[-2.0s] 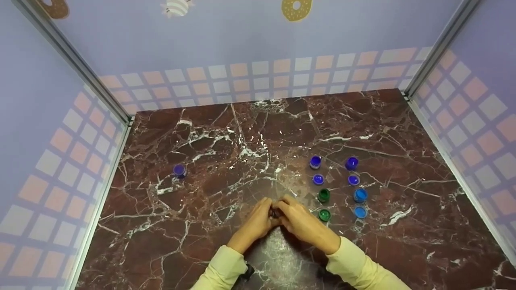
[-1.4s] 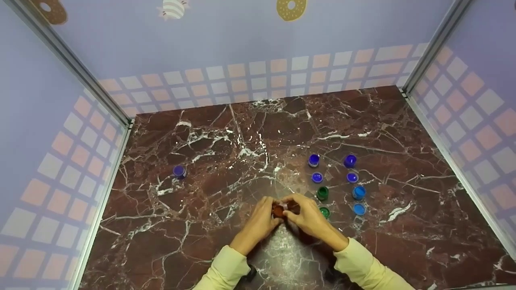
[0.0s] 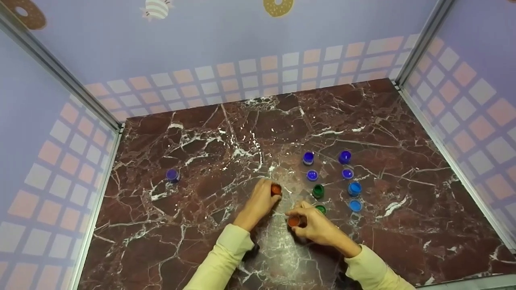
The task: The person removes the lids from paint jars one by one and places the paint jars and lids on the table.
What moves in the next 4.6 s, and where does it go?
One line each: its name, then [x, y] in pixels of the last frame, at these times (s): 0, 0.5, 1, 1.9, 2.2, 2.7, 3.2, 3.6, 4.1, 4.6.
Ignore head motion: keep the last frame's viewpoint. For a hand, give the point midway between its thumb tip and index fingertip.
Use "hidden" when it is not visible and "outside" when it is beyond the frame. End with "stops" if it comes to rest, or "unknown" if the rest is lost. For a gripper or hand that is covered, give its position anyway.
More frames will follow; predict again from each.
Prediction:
orange paint jar: [276, 190] [278, 178] [279, 168] [277, 161] stops
orange jar lid: [293, 220] [291, 218] [289, 210] [286, 193] [283, 187] [282, 180] stops
left hand: [275, 188] [278, 177] [278, 167] [278, 160] [277, 160] [277, 160] [277, 161] [277, 160] [273, 158] [243, 159]
right hand: [287, 219] [284, 217] [282, 209] [281, 190] [278, 184] [279, 177] [276, 176] stops

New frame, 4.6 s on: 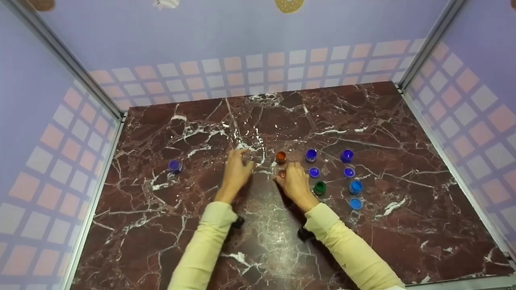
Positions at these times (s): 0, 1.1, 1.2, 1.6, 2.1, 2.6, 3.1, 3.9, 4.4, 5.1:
purple paint jar: [175, 168] [174, 167] [175, 167] [177, 168] [189, 177] [208, 188] [234, 202] [265, 218] stops
purple jar lid: [174, 165] [173, 165] [174, 165] [176, 166] [188, 175] [208, 186] [234, 199] [265, 215] stops
left hand: [247, 153] [173, 159] [174, 161] [176, 164] [189, 173] [209, 184] [235, 198] [268, 212] stops
right hand: [277, 171] [277, 171] [277, 171] [277, 170] [279, 170] [282, 170] [271, 179] [263, 207] [264, 210] [263, 213]

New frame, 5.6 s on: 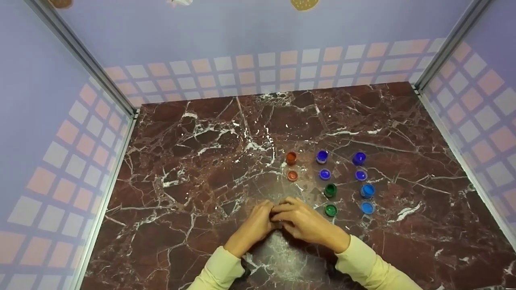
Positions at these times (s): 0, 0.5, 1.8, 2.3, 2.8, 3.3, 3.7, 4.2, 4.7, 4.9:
right hand: [273, 217] [280, 204] [274, 217] [275, 213] [279, 199] [275, 209] [273, 211] [273, 218] [278, 201] [279, 201]

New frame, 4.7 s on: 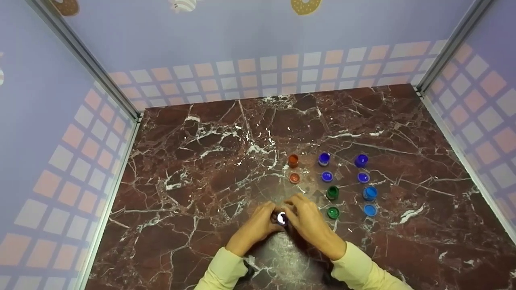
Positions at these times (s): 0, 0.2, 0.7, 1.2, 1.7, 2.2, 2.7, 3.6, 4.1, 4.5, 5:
purple jar lid: [281, 217] [278, 218] [277, 216] [277, 217] [277, 217] [276, 218] [276, 216] [282, 217] [286, 217] [290, 217] [296, 217]
right hand: [280, 203] [281, 203] [277, 213] [276, 218] [276, 219] [278, 207] [278, 214] [275, 218] [285, 214] [287, 214] [292, 213]

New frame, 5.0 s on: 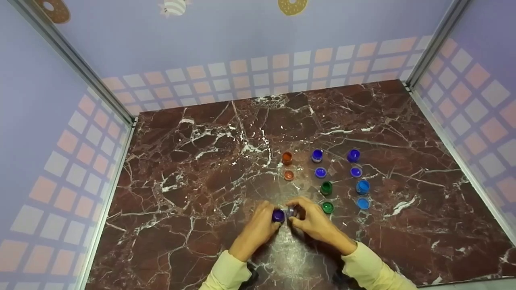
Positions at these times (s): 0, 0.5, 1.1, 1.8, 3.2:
purple paint jar: [277, 216] [280, 207] [287, 194] [291, 189] [292, 189]
left hand: [276, 213] [279, 205] [286, 193] [289, 188] [289, 187]
right hand: [287, 209] [292, 213] [291, 218] [290, 210] [286, 208]

